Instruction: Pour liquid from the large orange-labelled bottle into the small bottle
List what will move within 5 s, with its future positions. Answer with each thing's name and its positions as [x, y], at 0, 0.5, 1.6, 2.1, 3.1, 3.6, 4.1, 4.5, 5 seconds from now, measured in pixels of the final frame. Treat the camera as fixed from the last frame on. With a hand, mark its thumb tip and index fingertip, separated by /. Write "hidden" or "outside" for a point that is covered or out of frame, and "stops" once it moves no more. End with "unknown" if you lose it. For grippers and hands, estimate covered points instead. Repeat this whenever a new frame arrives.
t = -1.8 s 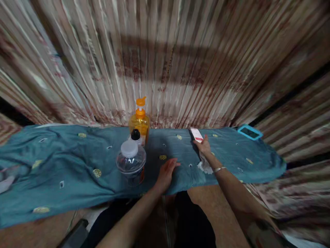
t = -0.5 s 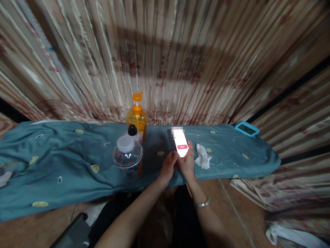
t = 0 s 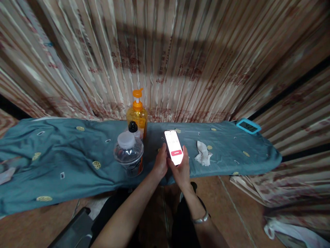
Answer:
smartphone: [174, 147] [171, 147] [186, 149] [237, 151] [242, 145] [244, 144] [247, 148] stops
left hand: [166, 142]/[175, 143] [163, 143]/[173, 143] [174, 144]/[179, 144] [174, 146]/[176, 147] [174, 148]/[175, 148] [176, 152]/[177, 154] [176, 154]/[176, 155] [175, 166]/[177, 164] [131, 182]/[116, 166]
right hand: [170, 159]/[184, 147] [167, 161]/[181, 148] [181, 160]/[196, 148] [235, 156]/[249, 154] [240, 153]/[250, 152] [243, 152]/[255, 151] unknown

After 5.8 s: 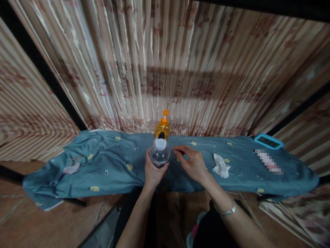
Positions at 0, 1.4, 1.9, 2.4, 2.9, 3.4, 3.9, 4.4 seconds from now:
white bottle cap: [160, 144] [158, 141] [191, 155] [233, 176] stops
small clear pink-labelled bottle: [163, 142] [163, 142] [163, 142] [163, 142] [163, 142] [163, 142] [170, 142] [186, 165]
black bottle cap: [161, 135] [161, 135] [161, 135] [161, 135] [161, 135] [161, 135] [178, 131] [196, 151]
left hand: [167, 162]/[152, 148] [168, 162]/[152, 147] [168, 162]/[152, 147] [169, 162]/[147, 146] [167, 163]/[149, 148] [167, 163]/[151, 149] [168, 163]/[146, 148] [193, 181]/[176, 157]
right hand: [175, 152]/[172, 150] [164, 146]/[160, 144] [188, 159]/[191, 154] [232, 174]/[233, 173] [231, 171]/[236, 167] [163, 141]/[164, 132] [175, 135]/[176, 135] [195, 156]/[194, 152]

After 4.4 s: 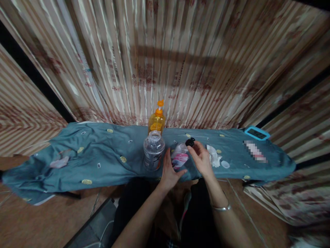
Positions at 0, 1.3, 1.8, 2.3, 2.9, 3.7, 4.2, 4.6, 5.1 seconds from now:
small clear pink-labelled bottle: [180, 156] [184, 173] [185, 174] [183, 175] [184, 178] [184, 177] [185, 178] [185, 177] [183, 173]
black bottle cap: [190, 142] [193, 145] [195, 148] [196, 150] [197, 152] [196, 150] [198, 150] [197, 149] [226, 146]
left hand: [187, 170]/[171, 148] [191, 172]/[186, 167] [191, 174]/[185, 168] [190, 176]/[183, 169] [191, 178]/[184, 172] [191, 177]/[184, 172] [192, 178]/[186, 173] [192, 178]/[186, 172] [189, 175]/[183, 170]
right hand: [189, 147]/[188, 143] [198, 146]/[189, 143] [197, 149]/[191, 146] [196, 152]/[191, 148] [197, 152]/[191, 148] [196, 151]/[193, 150] [198, 154]/[193, 149] [196, 152]/[195, 148] [228, 145]/[224, 146]

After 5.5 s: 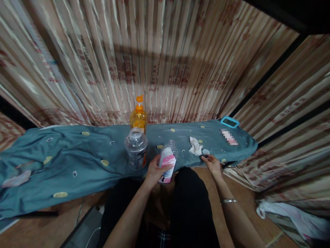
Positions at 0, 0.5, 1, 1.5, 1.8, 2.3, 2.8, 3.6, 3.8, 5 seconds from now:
small clear pink-labelled bottle: [167, 163] [167, 162] [167, 165] [175, 161] [177, 161] [173, 161] [167, 157] [162, 163] [160, 163] [178, 175]
white paper tissue: [195, 146] [195, 146] [195, 146] [195, 146] [195, 146] [195, 146] [195, 146] [195, 146] [193, 142] [161, 151]
left hand: [172, 165]/[166, 161] [171, 166]/[166, 159] [171, 169]/[167, 161] [149, 170]/[134, 155] [149, 151]/[122, 139] [145, 153]/[130, 142] [146, 152]/[124, 140] [167, 172]/[160, 164] [164, 171]/[158, 163] [179, 191]/[173, 176]
right hand: [205, 154]/[205, 155] [203, 151]/[206, 148] [168, 186]/[167, 168] [174, 180]/[173, 168] [180, 178]/[176, 168] [182, 181]/[179, 164] [168, 180]/[167, 160] [181, 159]/[177, 157] [187, 145]/[188, 143] [156, 160]/[157, 152]

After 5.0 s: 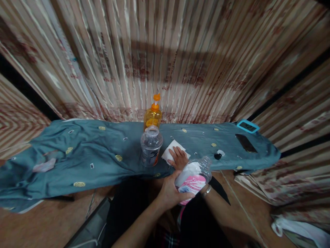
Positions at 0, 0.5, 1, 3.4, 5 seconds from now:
large clear orange-labelled bottle: [151, 147] [152, 146] [155, 151] [206, 149] [204, 149]
small clear pink-labelled bottle: [193, 179] [223, 189] [121, 172] [178, 141] [179, 142]
white paper tissue: [173, 151] [180, 157] stops
left hand: [195, 196]/[188, 179] [229, 227]/[208, 185] [139, 185]/[130, 181] [182, 153]/[174, 143] [226, 241]/[245, 226]
right hand: [167, 160]/[168, 151] [147, 162]/[155, 146] [150, 166]/[153, 158] [192, 159]/[197, 156] [193, 158]/[198, 154]

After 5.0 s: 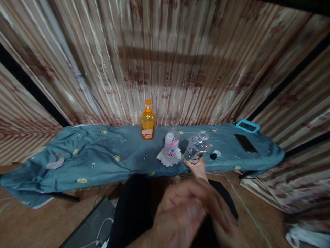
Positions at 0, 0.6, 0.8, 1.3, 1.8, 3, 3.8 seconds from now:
large clear orange-labelled bottle: [197, 148] [197, 148] [197, 147] [197, 155] [194, 158] [201, 181] [217, 154]
left hand: [182, 213]/[207, 206] [174, 146]/[160, 134] [175, 150]/[166, 136] [175, 149]/[171, 139] [175, 150]/[169, 137] [215, 202]/[198, 163] [172, 148]/[155, 132]
right hand: [187, 157]/[193, 154] [184, 160]/[194, 154] [185, 160]/[194, 154] [187, 169]/[195, 162] [184, 173]/[192, 167] [220, 195]/[198, 188] [230, 170]/[206, 163]

